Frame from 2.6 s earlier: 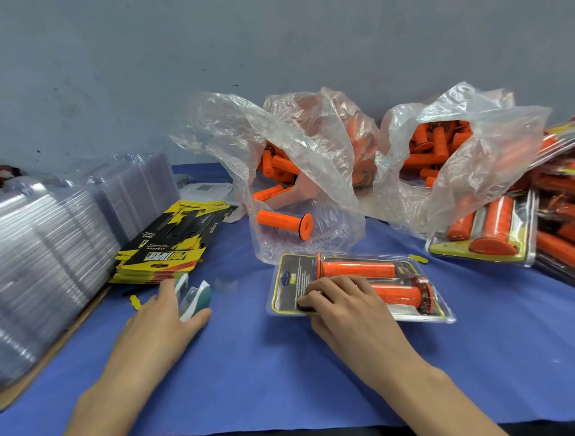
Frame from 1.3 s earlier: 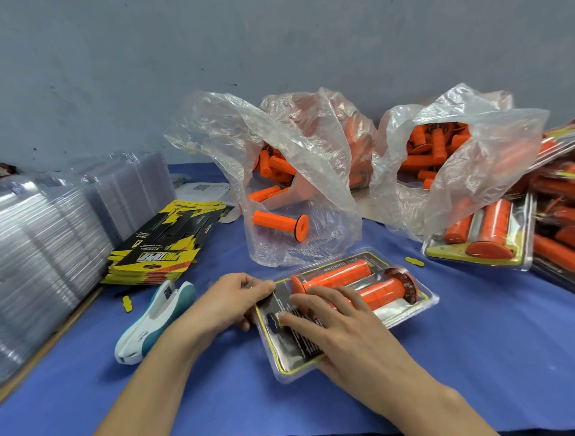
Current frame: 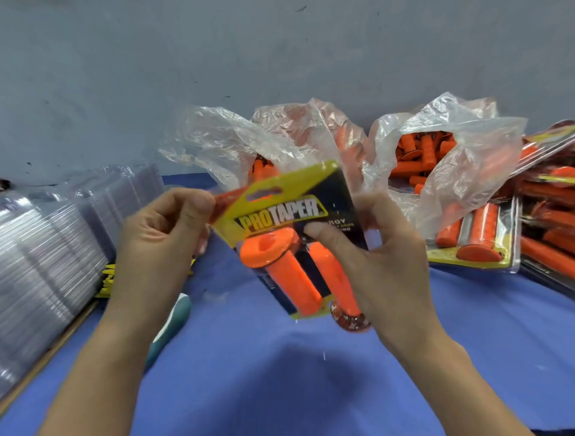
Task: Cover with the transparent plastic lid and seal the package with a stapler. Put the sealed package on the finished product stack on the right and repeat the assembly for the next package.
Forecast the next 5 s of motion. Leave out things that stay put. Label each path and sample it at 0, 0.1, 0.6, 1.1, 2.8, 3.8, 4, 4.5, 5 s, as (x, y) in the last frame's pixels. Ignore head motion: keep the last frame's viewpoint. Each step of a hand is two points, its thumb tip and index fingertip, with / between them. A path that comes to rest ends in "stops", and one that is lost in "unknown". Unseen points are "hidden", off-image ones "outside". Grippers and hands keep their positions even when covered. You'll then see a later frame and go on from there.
sealed package of orange grips: (296, 247) (287, 250) (309, 307) (309, 312) outside hidden hidden hidden hidden
left hand: (192, 191)/(213, 209) (182, 175)/(208, 214) (248, 225)/(276, 241) (262, 243)/(287, 258) (546, 135)/(531, 143) (200, 223)/(210, 227) (48, 207)/(50, 201) (24, 240)/(9, 223) (12, 236)/(11, 224)
right hand: (312, 227)/(332, 216) (297, 217)/(323, 219) (325, 222)/(345, 266) (358, 230)/(327, 253) (559, 225)/(551, 223) (214, 287)/(205, 303) (191, 297)/(180, 310) (203, 294)/(185, 304) (206, 293)/(187, 302)

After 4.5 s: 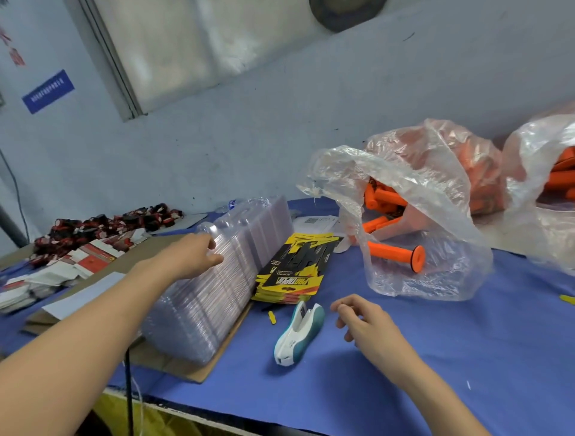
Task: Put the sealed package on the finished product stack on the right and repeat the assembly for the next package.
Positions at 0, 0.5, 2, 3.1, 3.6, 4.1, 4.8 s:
clear plastic clamshell: (216, 232) (216, 232) (210, 209) (376, 265) (376, 311) (462, 350) (476, 353)
left hand: (223, 255)/(213, 243) (217, 252)/(213, 244) (173, 222)/(174, 209) (292, 251)/(301, 259) (322, 270)/(322, 280) (401, 297)/(405, 306) (419, 320)/(411, 298)
right hand: (342, 306)/(330, 313) (344, 305)/(331, 311) (339, 302)/(328, 310) (564, 224)/(505, 212) outside (479, 285)/(460, 264) (463, 311)/(463, 311)

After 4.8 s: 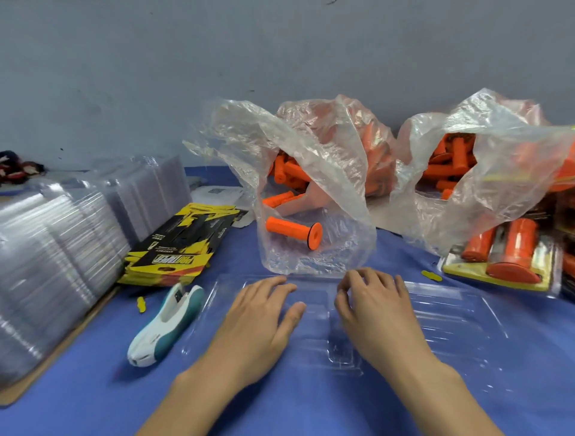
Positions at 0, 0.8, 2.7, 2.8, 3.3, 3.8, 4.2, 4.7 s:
clear plastic clamshell: (350, 328) (379, 329) stops
black and yellow insert card: (182, 241) (182, 241) (19, 139) (66, 179) (229, 194) (284, 317) (286, 322) (288, 326)
left hand: (300, 301)/(298, 278) (181, 255)/(179, 262) outside outside (134, 154)/(154, 178) (236, 267)/(227, 280) (243, 274)/(235, 285) (229, 268)/(227, 267)
right hand: (343, 289)/(344, 289) (347, 275)/(341, 269) (184, 271)/(172, 234) (194, 267)/(172, 232) (306, 218)/(291, 185) (384, 254)/(366, 249) (380, 263)/(362, 259) (359, 280)/(345, 268)

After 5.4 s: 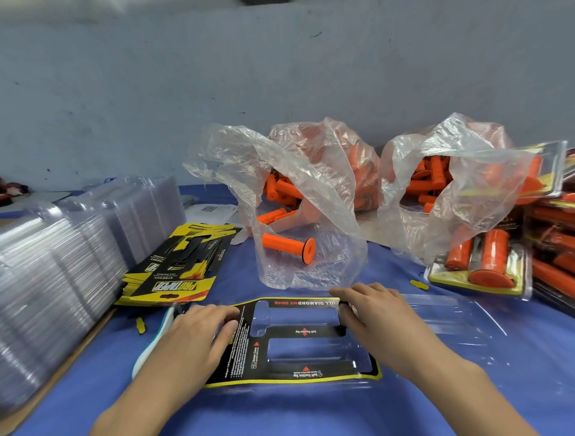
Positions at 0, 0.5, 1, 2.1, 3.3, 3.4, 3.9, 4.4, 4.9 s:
black and yellow insert card: (287, 342) (286, 342) (287, 344) (286, 339) (287, 340) (288, 340) (289, 339) (300, 340) (300, 340)
left hand: (235, 319)/(242, 305) (284, 330)/(283, 294) (283, 334)/(282, 300) (245, 306)/(224, 301) (277, 291)/(281, 296) (279, 292)/(280, 299) (276, 282)/(277, 278) (215, 252)/(223, 249) (305, 232)/(303, 226)
right hand: (341, 299)/(326, 280) (306, 312)/(293, 287) (303, 319)/(299, 293) (310, 322)/(305, 300) (311, 319)/(305, 299) (313, 319)/(307, 299) (313, 318)/(307, 296) (336, 269)/(326, 256) (348, 241)/(340, 233)

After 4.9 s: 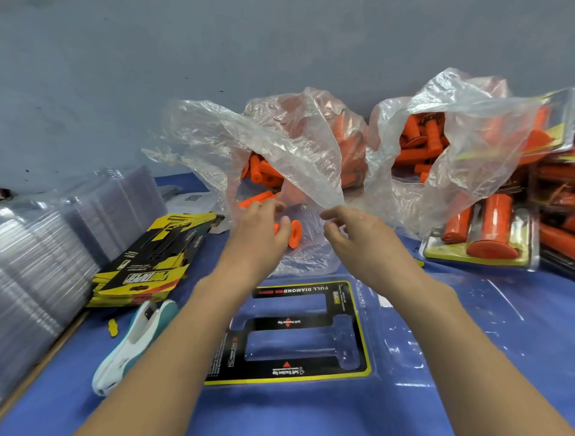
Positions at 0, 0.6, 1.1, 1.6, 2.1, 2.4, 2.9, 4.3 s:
orange handlebar grip: (283, 232) (294, 216) (303, 219) (296, 226) (290, 221) (288, 224) (310, 242) (276, 298)
left hand: (283, 214)/(282, 207) (288, 211)/(286, 205) (263, 201)/(270, 194) (278, 230)/(272, 215) (255, 218)/(246, 213) (254, 221)/(243, 217) (295, 257)/(289, 249) (240, 269)/(229, 303)
right hand: (329, 220)/(321, 212) (340, 225)/(335, 198) (302, 236)/(298, 203) (285, 248)/(287, 208) (310, 244)/(316, 208) (311, 249)/(315, 219) (303, 269)/(303, 245) (311, 309)/(304, 264)

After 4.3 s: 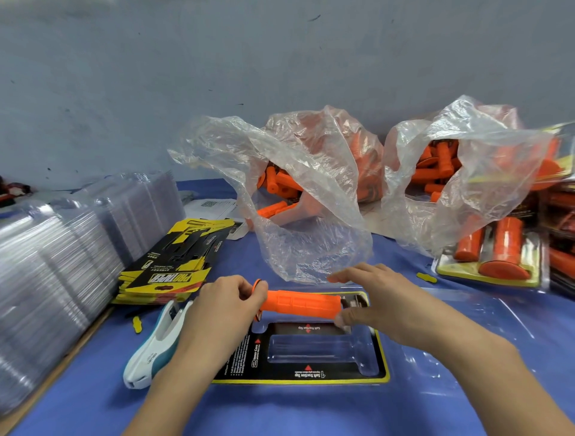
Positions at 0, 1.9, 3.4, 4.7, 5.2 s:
orange handlebar grip: hidden hidden (467, 169) (339, 213) (308, 235)
left hand: (263, 275)/(252, 307) (416, 208)/(430, 213) (463, 166)/(463, 170) (327, 206)/(327, 204) (269, 221)/(272, 233)
right hand: (330, 316)/(324, 273) (431, 212)/(421, 201) (495, 200)/(479, 196) (359, 207)/(350, 212) (323, 225)/(325, 229)

